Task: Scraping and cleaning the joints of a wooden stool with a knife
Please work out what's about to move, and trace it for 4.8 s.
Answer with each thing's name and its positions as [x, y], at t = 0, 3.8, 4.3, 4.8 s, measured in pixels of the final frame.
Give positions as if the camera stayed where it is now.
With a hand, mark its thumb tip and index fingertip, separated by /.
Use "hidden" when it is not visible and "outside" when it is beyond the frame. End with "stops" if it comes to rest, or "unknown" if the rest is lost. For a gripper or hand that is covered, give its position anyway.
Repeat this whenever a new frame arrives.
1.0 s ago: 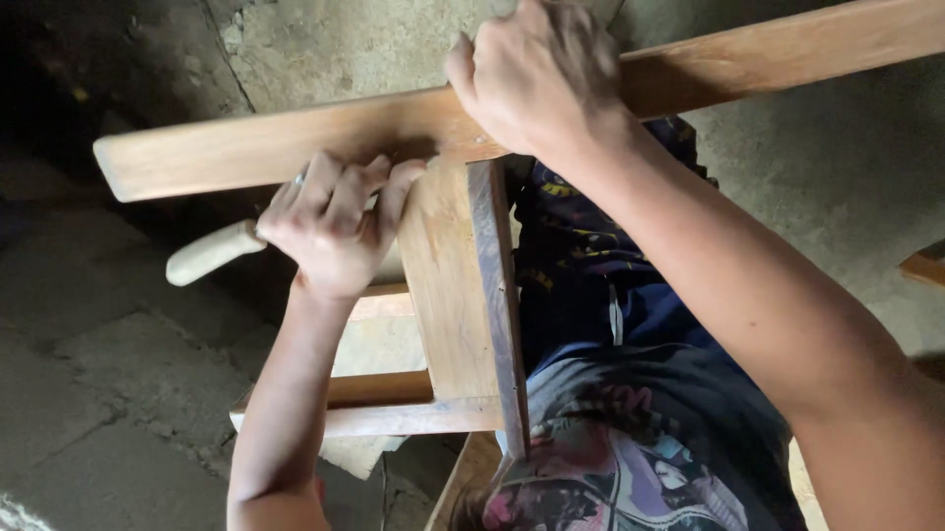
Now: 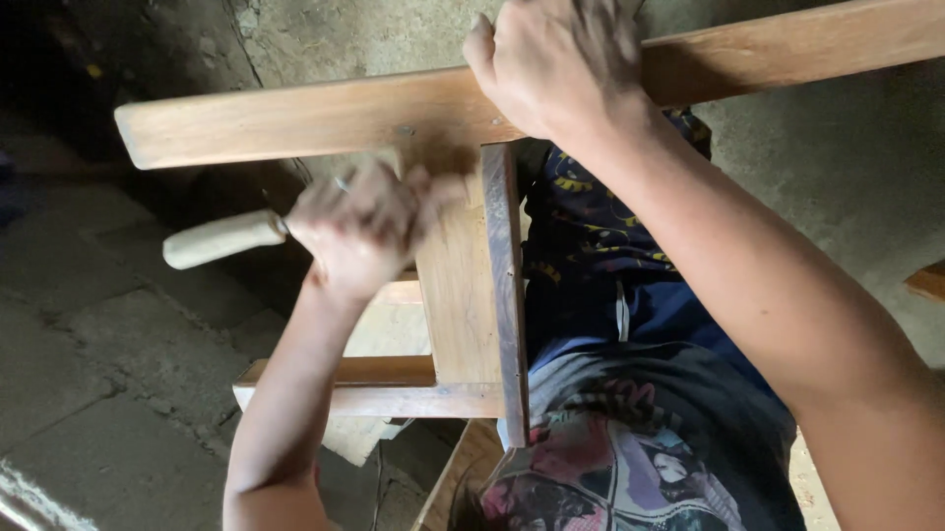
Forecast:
knife with pale wooden handle: [310, 221] [322, 219] [348, 341] [290, 261]
left hand: [459, 183]/[399, 199] [454, 151]/[422, 173] [451, 315]/[432, 348] [404, 206]/[401, 237]

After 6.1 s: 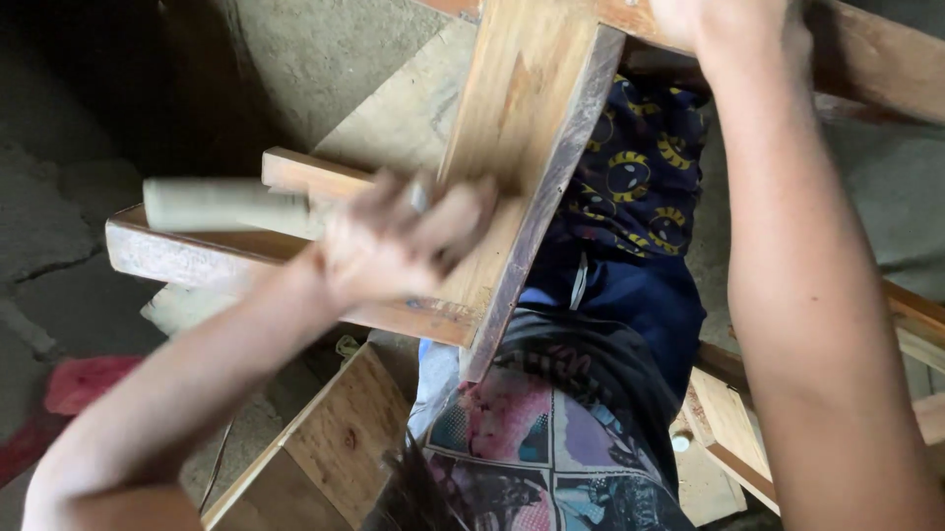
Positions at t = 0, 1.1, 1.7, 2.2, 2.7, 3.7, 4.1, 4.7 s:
small wooden chair (stool): [517, 118] [509, 137] [490, 184] [467, 159] [458, 164] [498, 139] [492, 125] [480, 64]
knife with pale wooden handle: [332, 218] [315, 235] [351, 32] outside [515, 22] outside outside [622, 156]
left hand: [487, 210]/[486, 193] [379, 150]/[376, 160] [158, 147]/outside [499, 351]/[502, 308] [495, 352]/[498, 310] [469, 291]/[460, 248] [726, 138]/outside [563, 162]/[579, 114]
right hand: outside/[655, 24] outside [527, 40]/[563, 75] [489, 16]/[552, 28] [479, 54]/[552, 53] outside outside [668, 246]/[655, 129]

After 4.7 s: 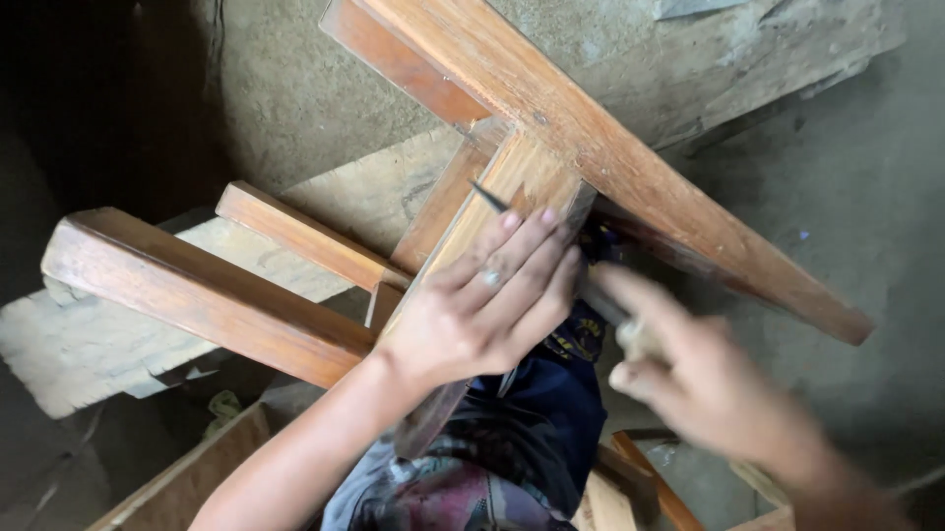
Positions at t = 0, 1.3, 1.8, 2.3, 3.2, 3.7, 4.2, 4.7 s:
small wooden chair (stool): [509, 199] [519, 217] [519, 222] [521, 218] stops
knife with pale wooden handle: [583, 285] [464, 357] [468, 365] [467, 361] [476, 351] [469, 357] [465, 356] [460, 359]
left hand: [560, 287]/[574, 254] [492, 270]/[488, 265] [494, 278]/[477, 271] [496, 268]/[484, 265] [492, 265]/[466, 265] [494, 269]/[486, 266] [493, 271]/[486, 260] [488, 271]/[479, 264]
right hand: [612, 364]/[607, 270] [425, 441]/[461, 375] [434, 449]/[467, 380] [434, 442]/[466, 374] [441, 430]/[472, 361] [430, 439]/[466, 372] [425, 444]/[463, 374] [423, 446]/[459, 377]

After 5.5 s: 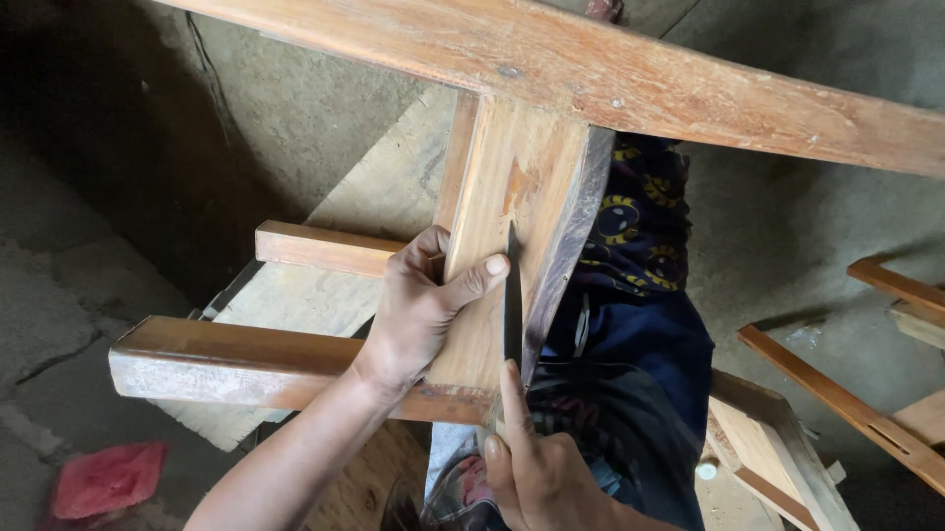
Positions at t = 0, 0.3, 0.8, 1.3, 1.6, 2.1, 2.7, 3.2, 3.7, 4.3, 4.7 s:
left hand: [496, 266]/[459, 270] [490, 280]/[495, 257] [495, 270]/[478, 265] [490, 269]/[486, 249] [499, 263]/[490, 250] [497, 271]/[507, 237] [504, 275]/[503, 245] [508, 260]/[506, 246] [510, 254]/[505, 238] [500, 264]/[503, 227] [511, 256]/[512, 218]
right hand: [490, 448]/[512, 371] [489, 456]/[502, 380] [485, 449]/[510, 375] [482, 447]/[504, 376] [485, 443]/[510, 375] [488, 448]/[508, 374] [494, 454]/[507, 376] [485, 442]/[512, 367] [489, 437]/[516, 363] [520, 440]/[531, 369] [508, 435]/[524, 364]

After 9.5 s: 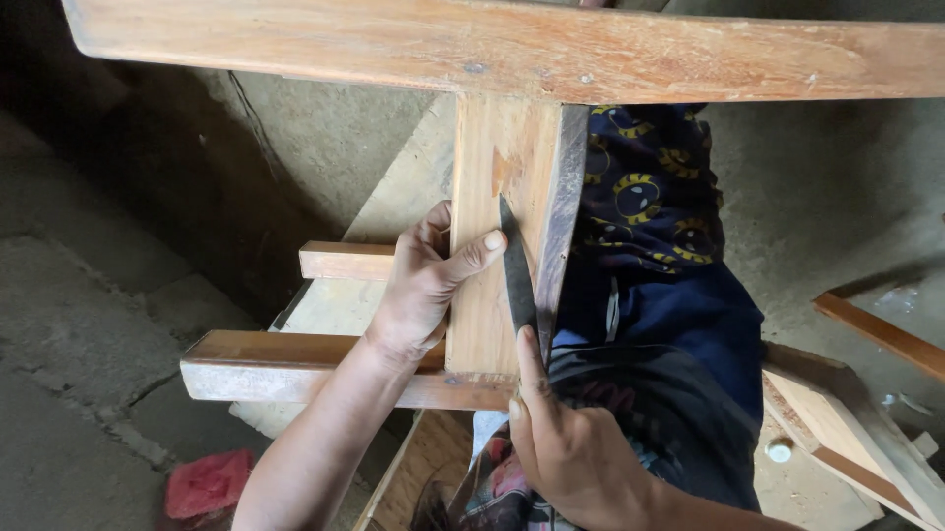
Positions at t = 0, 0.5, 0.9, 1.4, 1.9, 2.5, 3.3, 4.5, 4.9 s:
small wooden chair (stool): [503, 180] [503, 182] [500, 178] [488, 173] [463, 182] [466, 173] [461, 158] [465, 172] [443, 194]
knife with pale wooden handle: [524, 320] [516, 322] [511, 319] [549, 326] [748, 124] [630, 67] [601, 52] [585, 62] outside
left hand: [498, 243]/[492, 219] [494, 248]/[503, 217] [495, 235]/[503, 210] [467, 220]/[419, 155] [506, 323]/[503, 266] [480, 212]/[453, 146] [480, 182]/[429, 137] [488, 206]/[409, 146] [478, 253]/[440, 169]
right hand: [514, 406]/[534, 340] [503, 421]/[523, 345] [498, 407]/[514, 337] [526, 424]/[558, 329] [746, 273]/[739, 179] [610, 69]/[650, 29] [587, 70]/[599, 17] [593, 46]/[606, 15] outside

